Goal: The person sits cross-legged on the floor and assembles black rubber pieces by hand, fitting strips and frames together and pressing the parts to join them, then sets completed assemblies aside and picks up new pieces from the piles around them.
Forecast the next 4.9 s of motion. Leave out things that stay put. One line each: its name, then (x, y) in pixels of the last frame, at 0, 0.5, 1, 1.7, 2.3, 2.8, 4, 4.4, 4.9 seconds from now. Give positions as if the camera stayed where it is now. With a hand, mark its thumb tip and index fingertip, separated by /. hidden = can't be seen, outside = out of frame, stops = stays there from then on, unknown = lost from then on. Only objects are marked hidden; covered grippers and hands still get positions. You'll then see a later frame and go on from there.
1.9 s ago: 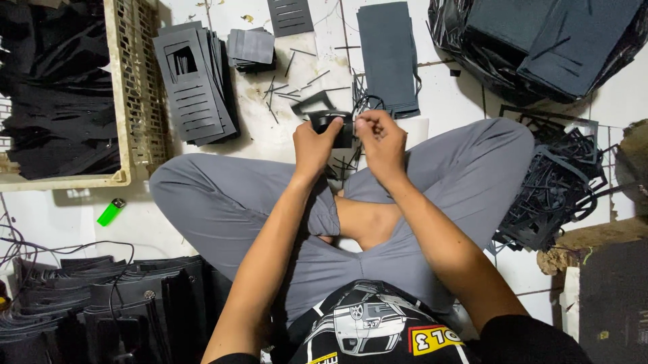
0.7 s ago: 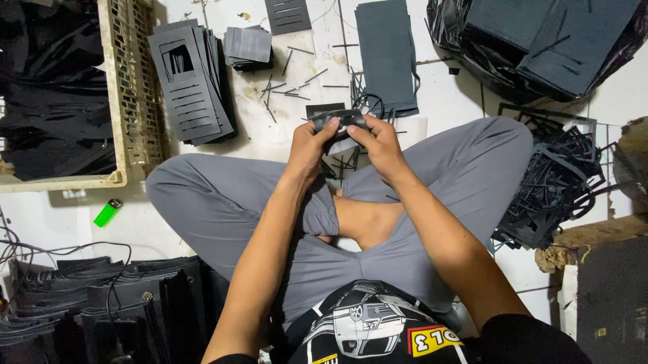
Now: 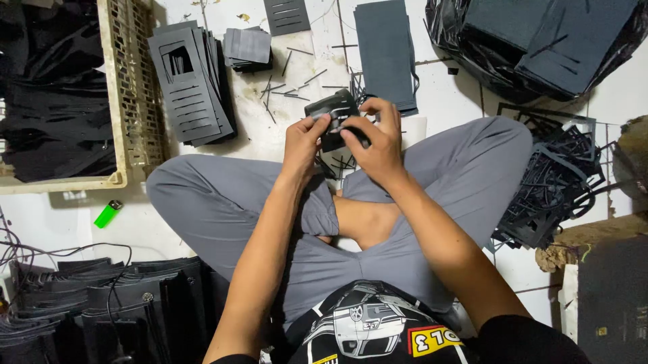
black slotted rubber panel with window: (335, 118) (331, 116) (326, 113) (337, 111) (337, 112) (334, 110) (359, 121) (320, 107) (185, 96)
left hand: (328, 115)/(332, 119) (321, 118)/(325, 127) (332, 121)/(327, 130) (343, 122)/(339, 127) (325, 116)/(330, 126) (325, 115)/(333, 130) (335, 151)/(335, 138) (276, 150)/(278, 133) (135, 156)/(110, 146)
right hand: (340, 130)/(344, 125) (350, 124)/(350, 126) (376, 109)/(372, 109) (349, 125)/(350, 126) (354, 124)/(351, 119) (344, 128)/(344, 126) (383, 104)/(381, 92) (346, 86)/(347, 73) (194, 51)/(190, 9)

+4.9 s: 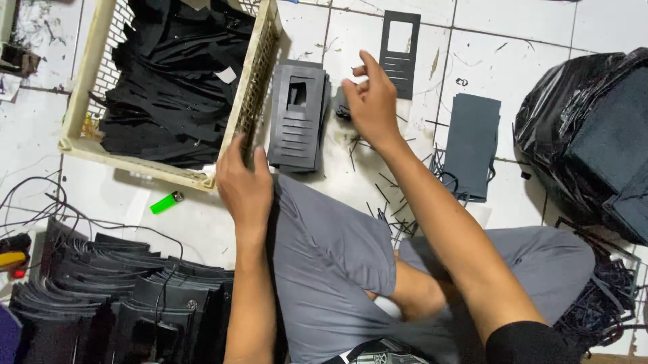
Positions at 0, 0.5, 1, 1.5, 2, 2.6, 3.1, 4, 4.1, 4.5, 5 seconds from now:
black slotted rubber panel with window: (472, 145) (472, 145) (472, 145) (472, 145) (458, 180) (419, 192) (428, 191) (404, 192) (403, 194) (417, 177) (425, 189)
small black rubber rectangle: hidden hidden hidden hidden hidden hidden (466, 169) (403, 122) (391, 100) (376, 89) (376, 89)
left hand: (259, 153)/(241, 137) (378, 171)/(378, 158) (430, 191)/(432, 186) (431, 181)/(433, 179) (423, 154)/(424, 163) (426, 166)/(431, 160) (416, 164)/(410, 178) (395, 173)/(390, 171) (394, 173)/(390, 171) (415, 161)/(416, 169) (442, 180)/(433, 176)
right hand: (347, 83)/(360, 50) (473, 180)/(472, 174) (472, 185)/(487, 182) (499, 175)/(501, 176) (437, 210)/(438, 209) (450, 182)/(464, 167) (482, 174)/(482, 169) (420, 128)/(423, 112) (406, 106)/(410, 85) (445, 143)/(452, 135) (447, 194)/(447, 191)

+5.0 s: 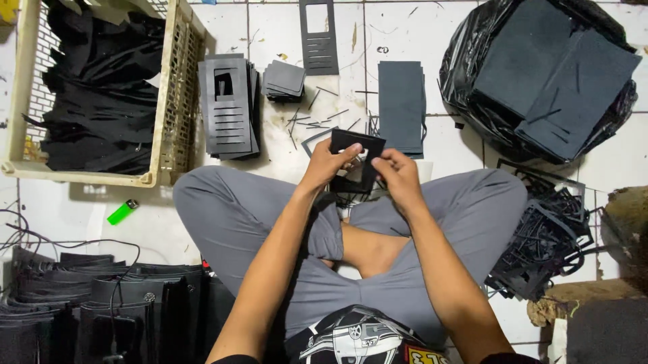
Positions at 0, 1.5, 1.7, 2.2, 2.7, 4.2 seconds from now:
black slotted rubber panel with window: (354, 162) (353, 177) (362, 162) (344, 147) (336, 141) (358, 159)
left hand: (360, 148)/(356, 147) (336, 137)/(326, 125) (351, 142)/(358, 143) (329, 125)/(334, 132) (307, 123)/(319, 123) (357, 152)/(355, 158)
right hand: (375, 162)/(376, 159) (366, 164)/(365, 162) (385, 146)/(383, 148) (376, 168)/(376, 176) (373, 152)/(371, 135) (360, 166)/(364, 168)

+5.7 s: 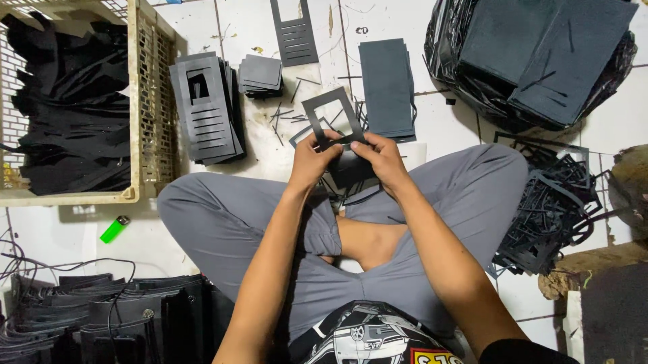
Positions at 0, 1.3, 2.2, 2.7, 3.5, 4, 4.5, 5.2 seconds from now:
black slotted rubber panel with window: (339, 140) (343, 145) (345, 149) (349, 150) (346, 147) (346, 145) (342, 140) (341, 138)
left hand: (342, 149)/(337, 137) (343, 141)/(342, 146) (332, 140)/(337, 150) (338, 140)/(337, 150) (341, 137)/(340, 143) (347, 140)/(342, 147) (336, 133)/(338, 144) (330, 132)/(334, 139)
right hand: (352, 147)/(352, 142) (349, 147)/(348, 143) (343, 158)/(345, 159) (339, 150)/(348, 155) (340, 147)/(347, 153) (346, 149)/(347, 153) (346, 146)/(344, 144) (341, 141)/(345, 126)

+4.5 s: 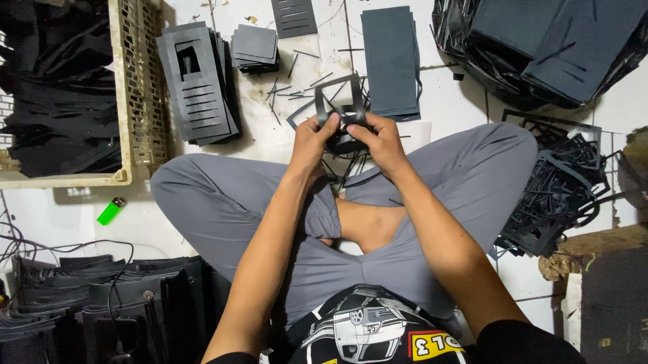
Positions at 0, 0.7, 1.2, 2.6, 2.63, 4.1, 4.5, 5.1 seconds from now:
left hand: (337, 114)/(339, 126) (330, 112)/(335, 121) (329, 112)/(334, 119) (315, 107)/(313, 100) (316, 108)/(314, 101) (332, 111)/(340, 123) (332, 112)/(335, 122) (332, 114)/(333, 118)
right hand: (348, 129)/(346, 126) (342, 124)/(346, 107) (344, 124)/(339, 114) (377, 107)/(371, 133) (375, 107)/(368, 131) (341, 140)/(341, 135) (351, 128)/(346, 120) (332, 132)/(337, 122)

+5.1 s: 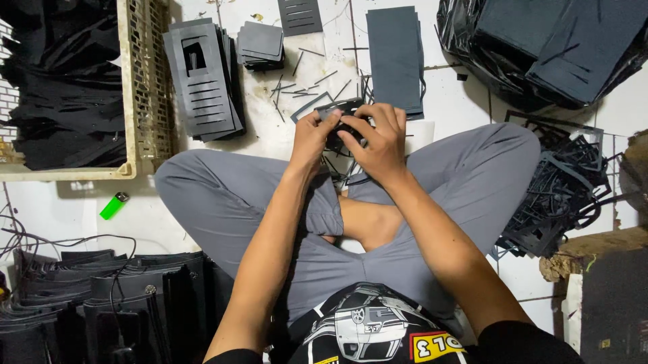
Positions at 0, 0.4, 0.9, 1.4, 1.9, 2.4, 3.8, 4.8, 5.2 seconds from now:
left hand: (337, 113)/(338, 117) (335, 113)/(334, 113) (342, 114)/(337, 114) (332, 109)/(337, 120) (337, 110)/(339, 124) (337, 111)/(341, 124) (333, 110)/(333, 113) (342, 115)/(346, 121) (350, 122)/(348, 116)
right hand: (337, 130)/(342, 120) (400, 103)/(396, 103) (353, 126)/(354, 125) (343, 138)/(344, 135) (357, 120)/(356, 114) (345, 129)/(347, 122) (358, 119)/(356, 111) (353, 125)/(354, 125) (355, 123)/(359, 128)

